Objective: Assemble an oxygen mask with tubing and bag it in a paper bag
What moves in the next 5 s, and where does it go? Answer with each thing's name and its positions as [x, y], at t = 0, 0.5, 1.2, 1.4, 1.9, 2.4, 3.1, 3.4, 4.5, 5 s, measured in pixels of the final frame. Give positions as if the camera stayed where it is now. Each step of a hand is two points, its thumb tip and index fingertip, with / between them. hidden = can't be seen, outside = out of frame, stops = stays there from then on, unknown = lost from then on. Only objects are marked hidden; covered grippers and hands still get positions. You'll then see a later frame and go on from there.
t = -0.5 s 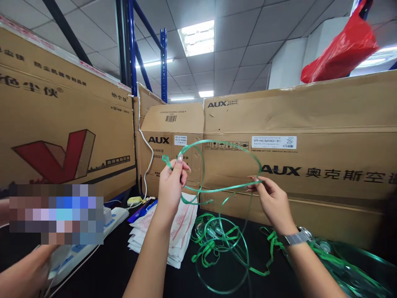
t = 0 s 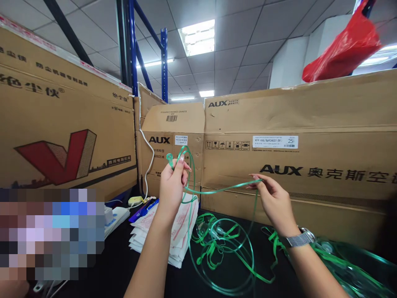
green tubing with oxygen mask: [205, 194] [205, 194] [220, 199] [230, 208] [228, 212] [207, 194] [200, 189] [205, 191] [231, 226] [229, 236]
left hand: [184, 156]/[189, 169] [185, 157]/[190, 169] [202, 162]/[210, 173] [218, 172]/[223, 184] [207, 168]/[208, 178] [171, 155]/[173, 165] [154, 152]/[160, 161] [157, 153]/[161, 161] [224, 188]/[223, 183] [214, 201]/[217, 197]
right hand: [256, 179]/[252, 175] [255, 180]/[250, 176] [255, 187]/[248, 177] [239, 190]/[245, 168] [252, 181]/[247, 186] [235, 208]/[235, 213] [265, 178]/[255, 180] [315, 176]/[304, 162] [246, 191]/[237, 174] [234, 199]/[222, 183]

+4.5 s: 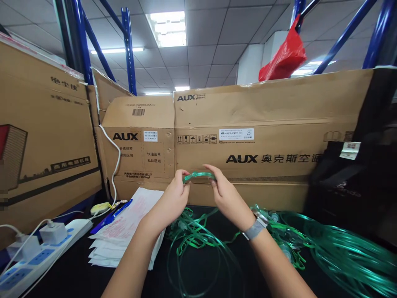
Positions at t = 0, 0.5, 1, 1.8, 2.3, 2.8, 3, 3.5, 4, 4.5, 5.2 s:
green tubing with oxygen mask: [197, 215] [197, 225] [198, 232] [199, 216] [197, 219] [203, 214] [204, 214] [206, 209] [206, 213] [227, 209] [244, 184]
left hand: [190, 180]/[190, 175] [183, 194]/[187, 190] [192, 197]/[196, 184] [191, 175]/[195, 184] [193, 175]/[189, 184] [71, 159]/[96, 192] [80, 157]/[104, 191] [208, 185]/[205, 181] [202, 181]/[200, 190] [229, 226]/[226, 202] [173, 166]/[177, 173]
right hand: [211, 180]/[203, 165] [201, 189]/[189, 175] [202, 194]/[198, 194] [221, 181]/[217, 184] [205, 187]/[197, 183] [218, 180]/[209, 173] [217, 180]/[209, 173] [220, 174]/[211, 168] [214, 180]/[207, 175] [252, 155]/[248, 168] [316, 145]/[298, 159]

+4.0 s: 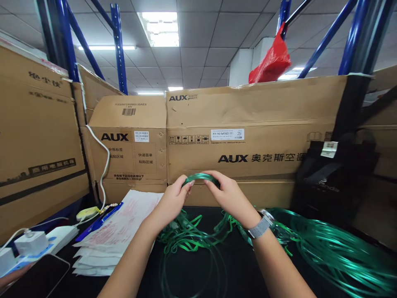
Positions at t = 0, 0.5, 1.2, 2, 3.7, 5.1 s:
green tubing with oxygen mask: [197, 214] [218, 208] [234, 183] [228, 188] [235, 224] [192, 236]
left hand: [194, 181]/[191, 190] [219, 225]/[217, 201] [164, 166]/[168, 174] unknown
right hand: [206, 180]/[199, 175] [240, 154]/[238, 167] [298, 144]/[283, 158] [294, 146]/[278, 159] [340, 142]/[318, 152] [172, 224]/[166, 210]

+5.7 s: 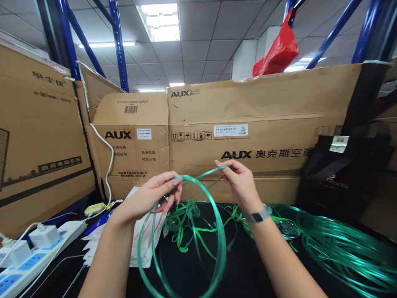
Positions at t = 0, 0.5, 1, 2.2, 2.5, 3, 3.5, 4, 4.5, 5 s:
green tubing with oxygen mask: [189, 223] [175, 204] [181, 204] [205, 229] [198, 225] [190, 221] [207, 221] [192, 211] [178, 217] [178, 219]
left hand: [182, 181]/[181, 193] [141, 164]/[146, 165] unknown
right hand: [217, 165]/[217, 169] [233, 167]/[234, 173] [232, 158]/[225, 162] [221, 166]/[223, 193] [206, 180]/[210, 205] [197, 190]/[200, 217] [214, 168]/[220, 189] [242, 183]/[233, 176] [188, 194]/[184, 176] [185, 196]/[182, 179]

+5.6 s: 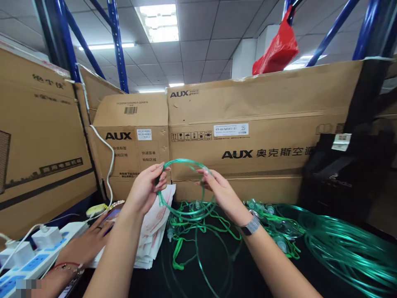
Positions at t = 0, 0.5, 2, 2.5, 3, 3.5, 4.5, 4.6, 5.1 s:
green tubing with oxygen mask: [189, 211] [193, 220] [202, 215] [200, 217] stops
left hand: [167, 166]/[169, 170] [175, 169]/[184, 187] [192, 170]/[197, 189] [189, 171]/[193, 190] [189, 172]/[192, 192] [189, 173]/[192, 192] [189, 176]/[190, 193] [189, 176]/[190, 193] [183, 166]/[189, 186]
right hand: [204, 171]/[197, 173] [207, 175]/[203, 173] [227, 159]/[230, 177] [219, 164]/[212, 174] [218, 164]/[211, 174] [217, 166]/[211, 174] stops

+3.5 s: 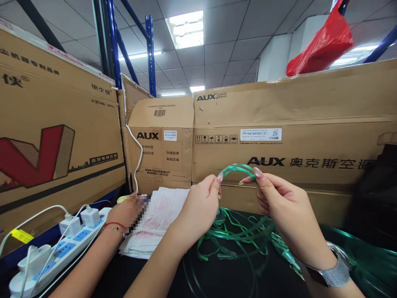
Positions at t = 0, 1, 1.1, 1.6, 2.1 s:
green tubing with oxygen mask: [234, 223] [233, 225] [234, 225] [232, 223] [245, 223]
left hand: [220, 177]/[222, 196] [219, 179]/[220, 197] [219, 179]/[219, 196] [216, 169]/[220, 189] [231, 176]/[244, 192]
right hand: [254, 172]/[243, 180] [252, 174]/[241, 182] [252, 174]/[241, 182] [252, 174]/[241, 181] [269, 167]/[256, 180]

